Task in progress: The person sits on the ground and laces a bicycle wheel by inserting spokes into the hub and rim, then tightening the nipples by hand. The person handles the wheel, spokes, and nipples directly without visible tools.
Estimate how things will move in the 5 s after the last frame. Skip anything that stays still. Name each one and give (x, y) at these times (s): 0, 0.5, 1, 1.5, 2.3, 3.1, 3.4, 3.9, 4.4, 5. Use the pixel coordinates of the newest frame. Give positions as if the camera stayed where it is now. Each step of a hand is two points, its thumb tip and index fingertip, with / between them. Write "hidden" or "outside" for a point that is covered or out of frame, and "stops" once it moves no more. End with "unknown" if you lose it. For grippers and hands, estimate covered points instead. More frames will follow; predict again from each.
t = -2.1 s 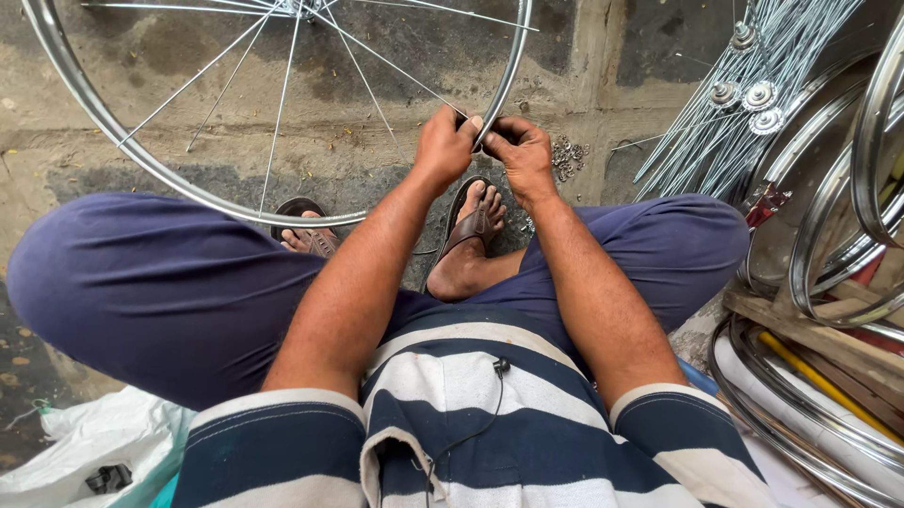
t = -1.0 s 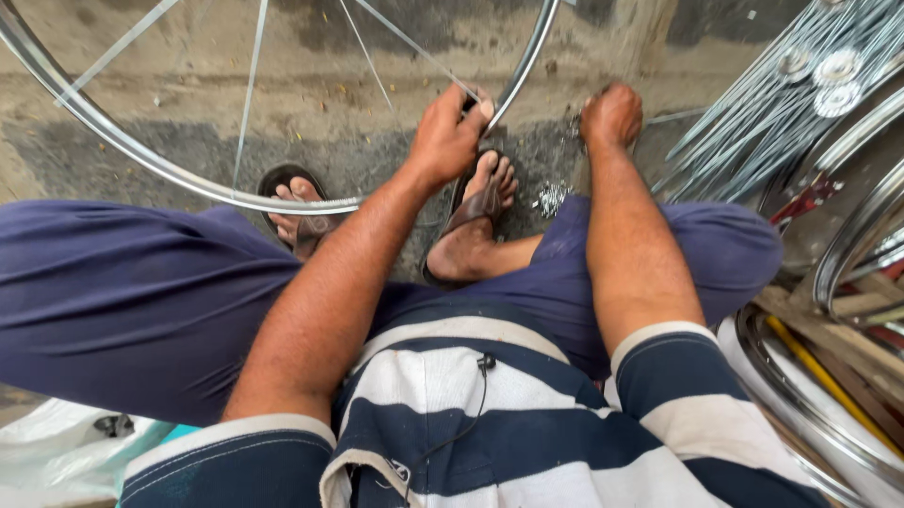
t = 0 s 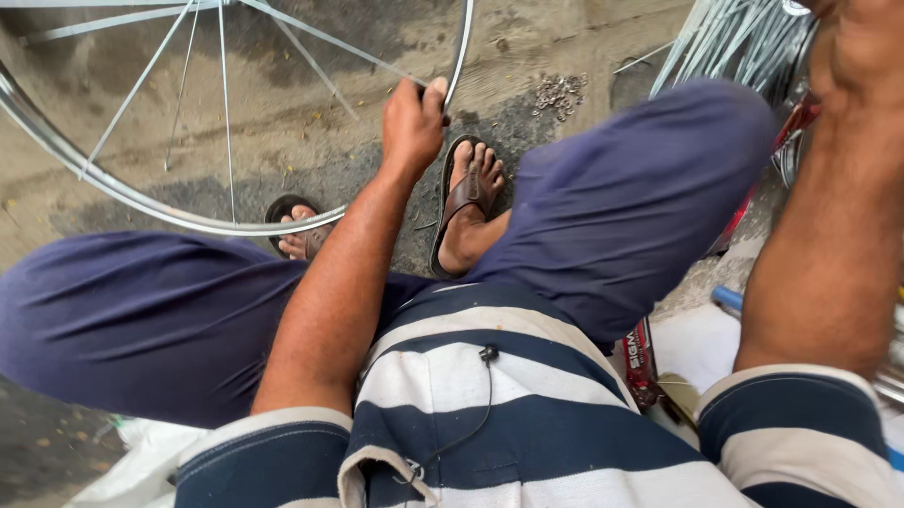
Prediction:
partly laced bicycle wheel: (215, 28) outside outside outside outside (198, 4) (222, 36) (230, 59) (219, 48) outside
small metal spoke nipple: hidden hidden hidden hidden (797, 133) hidden hidden (439, 132) (440, 127) hidden
left hand: (441, 87)/(433, 98) (442, 116)/(441, 115) (428, 122)/(431, 120) (436, 119)/(435, 118) (452, 81)/(449, 90) (371, 129)/(336, 118) (406, 116)/(398, 124) (417, 103)/(408, 114) (414, 103)/(410, 114) (430, 96)/(420, 105)

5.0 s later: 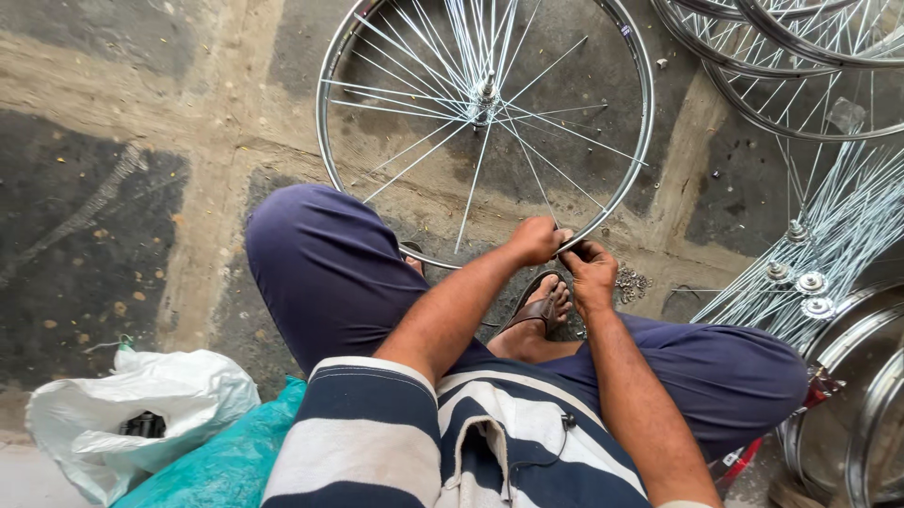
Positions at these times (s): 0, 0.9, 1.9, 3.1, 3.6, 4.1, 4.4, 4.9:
left hand: (568, 235)/(552, 238) (567, 234)/(553, 216) (572, 233)/(562, 214) (457, 98)/(460, 92) (434, 101)/(418, 84) (446, 82)/(443, 75) (423, 86)/(403, 87) (492, 201)/(485, 210)
right hand: (564, 250)/(568, 242) (567, 250)/(570, 243) (573, 248)/(572, 241) (582, 232)/(598, 235) (576, 228)/(590, 231) (571, 230)/(585, 233) (568, 229)/(581, 233) (562, 218)/(576, 223)

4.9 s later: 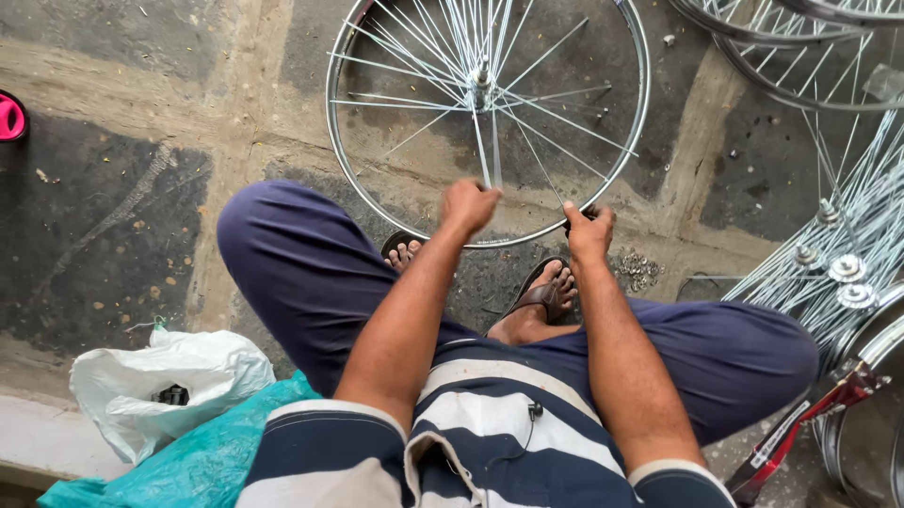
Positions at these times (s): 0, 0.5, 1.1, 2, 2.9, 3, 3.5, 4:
partly laced bicycle wheel: (483, 87) (476, 91) (479, 94) (498, 135) (497, 143) (503, 135) (511, 114) (513, 120)
left hand: (491, 193)/(485, 202) (528, 193)/(529, 193) (532, 216)/(525, 213) (573, 245)/(560, 258) (573, 248)/(562, 262) (573, 248)/(564, 260) stops
right hand: (568, 206)/(584, 210) (572, 204)/(582, 210) (572, 208)/(583, 210) (698, 288)/(709, 277) (649, 282)/(651, 275) (657, 283)/(659, 277) (678, 209)/(677, 208) (653, 249)/(648, 240)

